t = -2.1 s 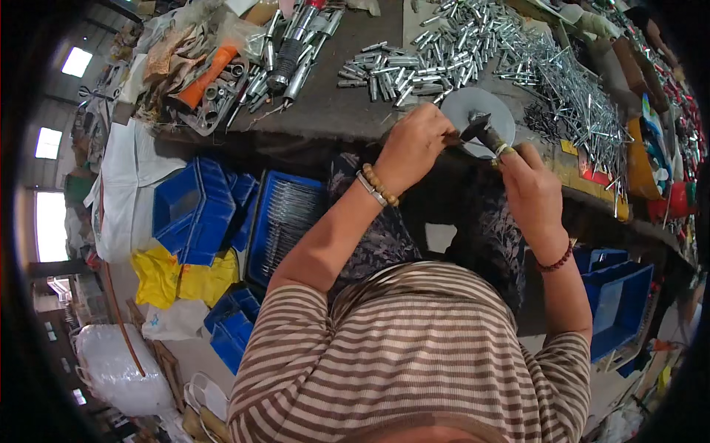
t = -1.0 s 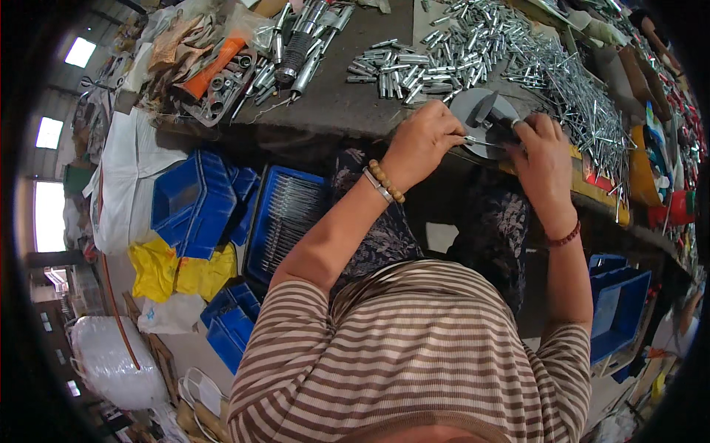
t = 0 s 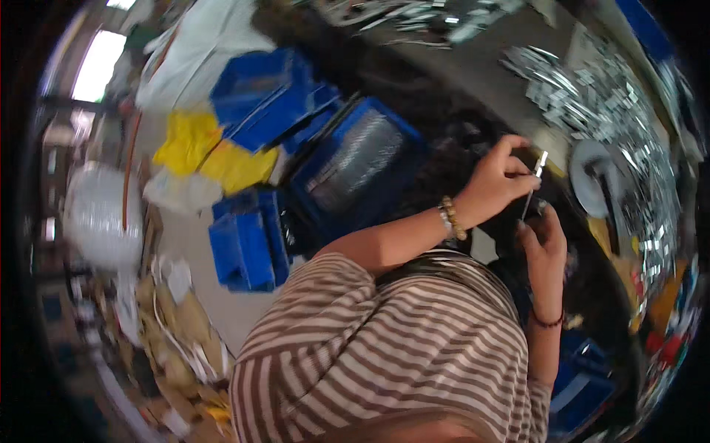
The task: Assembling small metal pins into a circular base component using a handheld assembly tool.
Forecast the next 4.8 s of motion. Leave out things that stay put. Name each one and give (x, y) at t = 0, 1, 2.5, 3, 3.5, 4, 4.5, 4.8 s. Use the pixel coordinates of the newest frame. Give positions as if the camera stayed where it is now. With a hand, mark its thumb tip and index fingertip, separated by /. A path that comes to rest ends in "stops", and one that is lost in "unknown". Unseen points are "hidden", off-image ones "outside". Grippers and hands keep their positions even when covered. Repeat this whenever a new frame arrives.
silver socket with hinged rod: (536, 179) (350, 154) hidden hidden hidden hidden hidden hidden
short silver cylindrical socket: hidden hidden (541, 129) (564, 164) (565, 174) (571, 180) stops
left hand: (537, 184)/(528, 145) (356, 148)/(345, 147) (536, 128)/(535, 112) (560, 158)/(559, 143) (557, 171)/(563, 164) (567, 182)/(571, 171) stops
right hand: (522, 225)/(529, 210) (504, 239)/(504, 223) (626, 319)/(634, 327) (648, 324)/(657, 322) (631, 239)/(636, 238) (589, 224)/(600, 220) (588, 210)/(597, 209) (585, 209)/(594, 207)

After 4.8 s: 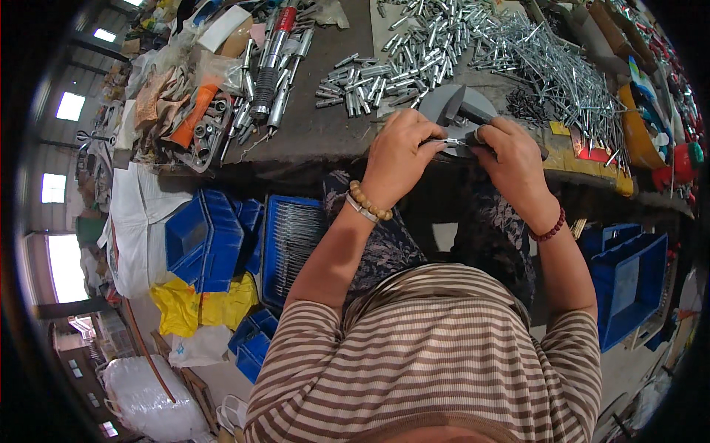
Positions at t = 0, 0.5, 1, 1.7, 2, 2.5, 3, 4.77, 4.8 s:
small dark hammer: (477, 115) (477, 115) (477, 115) (477, 115) (477, 115) (477, 115) (496, 122) (487, 124) (487, 124)
short silver cylindrical socket: (445, 141) (444, 143) (445, 145) (452, 143) (450, 143) (451, 137) (450, 141) (348, 173) (334, 182)
thin steel rod: (466, 143) (460, 144) (478, 150) (465, 146) (463, 145) (461, 140) (482, 146) (374, 205) (362, 212)
left hand: (439, 147)/(438, 136) (437, 149)/(434, 141) (438, 149)/(436, 142) (440, 149)/(438, 139) (440, 147)/(438, 138) (440, 146)/(438, 138) (440, 145)/(438, 137) (358, 186)/(336, 172) (343, 192)/(323, 181)
right hand: (478, 150)/(483, 141) (470, 149)/(474, 141) (534, 128)/(545, 121) (471, 142)/(477, 131) (468, 147)/(472, 133) (469, 145)/(471, 134) (518, 144)/(516, 127) (441, 211)/(437, 188) (443, 210)/(438, 186)

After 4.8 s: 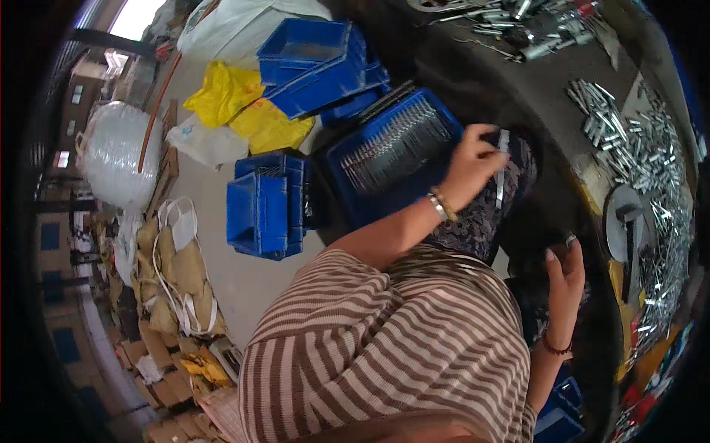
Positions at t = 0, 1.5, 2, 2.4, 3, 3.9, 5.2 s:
short silver cylindrical socket: hidden hidden (564, 119) (599, 199) (606, 211) stops
left hand: (505, 158)/(493, 130) (569, 116)/(574, 90) (560, 119)/(556, 88) (595, 195)/(605, 170) (602, 212)/(607, 204) (597, 209)/(603, 206) (602, 212)/(605, 208)
right hand: (551, 253)/(563, 234) (547, 273)/(560, 257) (630, 347)/(637, 345) (637, 340)/(642, 338) (612, 251)/(619, 250) (628, 272)/(633, 272) (611, 231)/(617, 234)

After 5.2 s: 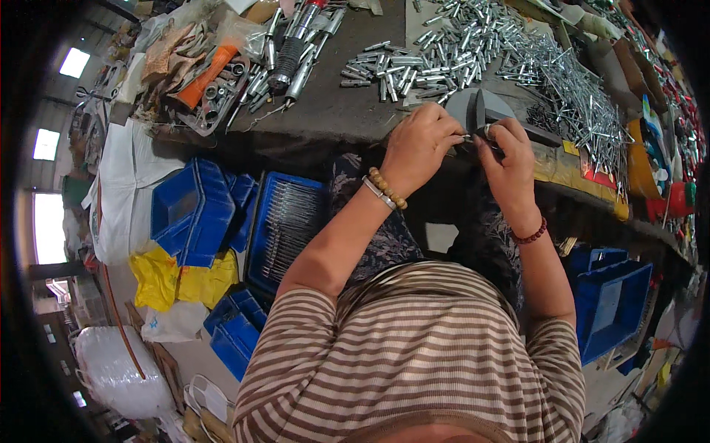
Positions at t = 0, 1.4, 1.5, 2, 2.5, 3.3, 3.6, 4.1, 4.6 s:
small dark hammer: (510, 123) (510, 133) (494, 143) (497, 125) (485, 116) (485, 116) (485, 116) (485, 116) (509, 132)
thin steel rod: (476, 142) (494, 150) (482, 151) (486, 143) (490, 147) hidden hidden hidden (493, 152)
right hand: (479, 143)/(488, 138) (524, 159)/(526, 149) (513, 168)/(513, 157) (509, 155)/(512, 141) (511, 122)/(516, 109) (477, 137)/(477, 106) (483, 143)/(486, 114) (478, 146)/(478, 122) (524, 163)/(529, 144)

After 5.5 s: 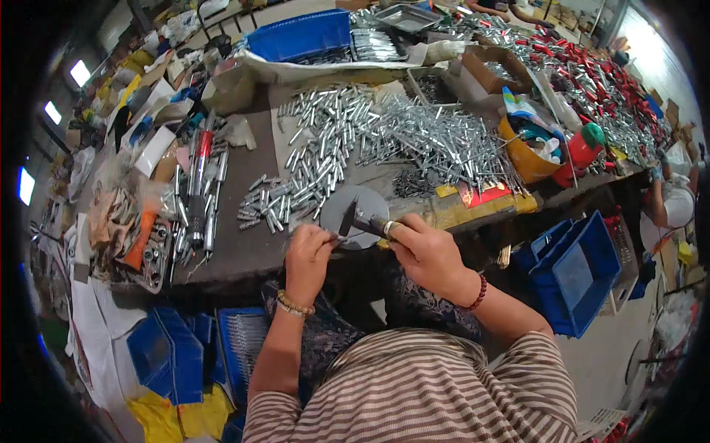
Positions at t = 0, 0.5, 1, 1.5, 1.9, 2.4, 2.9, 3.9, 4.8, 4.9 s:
small dark hammer: (367, 227) (371, 223) (375, 203) (383, 208) stops
short silver cylindrical socket: (336, 238) (342, 236) (349, 233) (346, 233) (330, 250) (257, 345) (248, 345) hidden hidden hidden
thin steel rod: (357, 235) (361, 233) (370, 229) (369, 257) (349, 279) (280, 349) hidden hidden hidden hidden
left hand: (333, 243)/(331, 239) (334, 245)/(342, 236) (341, 238)/(340, 231) (344, 252)/(330, 231) (340, 266)/(316, 247) (265, 346)/(255, 348) (253, 344)/(245, 350) (264, 229)/(258, 215) (319, 241)/(323, 229) (324, 241)/(327, 228)
right hand: (398, 242)/(391, 232) (394, 242)/(389, 224) (401, 218)/(394, 210) (380, 273)/(380, 262) (357, 297)/(353, 285) (366, 298)/(359, 288) (371, 295)/(365, 290) (389, 299)/(385, 289) (469, 184)/(465, 178) (459, 193)/(458, 185)

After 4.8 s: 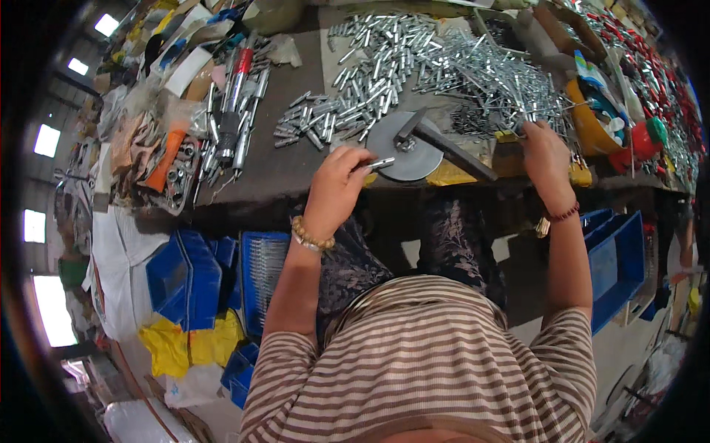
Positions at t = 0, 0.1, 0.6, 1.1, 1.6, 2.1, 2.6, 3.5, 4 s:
short silver cylindrical socket: (379, 164) (385, 162) (387, 163) (394, 163) (391, 164) (389, 165) (392, 163) (395, 159) (381, 154)
left hand: (363, 168)/(368, 156) (368, 169)/(373, 155) (385, 170)/(381, 160) (384, 168)/(382, 159) stops
right hand: (529, 139)/(526, 132) (519, 146)/(519, 137) (439, 175)/(441, 165) (440, 170)/(440, 163) (433, 169)/(428, 166) (497, 142)/(502, 130) (486, 135)/(490, 119) (406, 157)/(402, 127) (401, 159)/(385, 145)

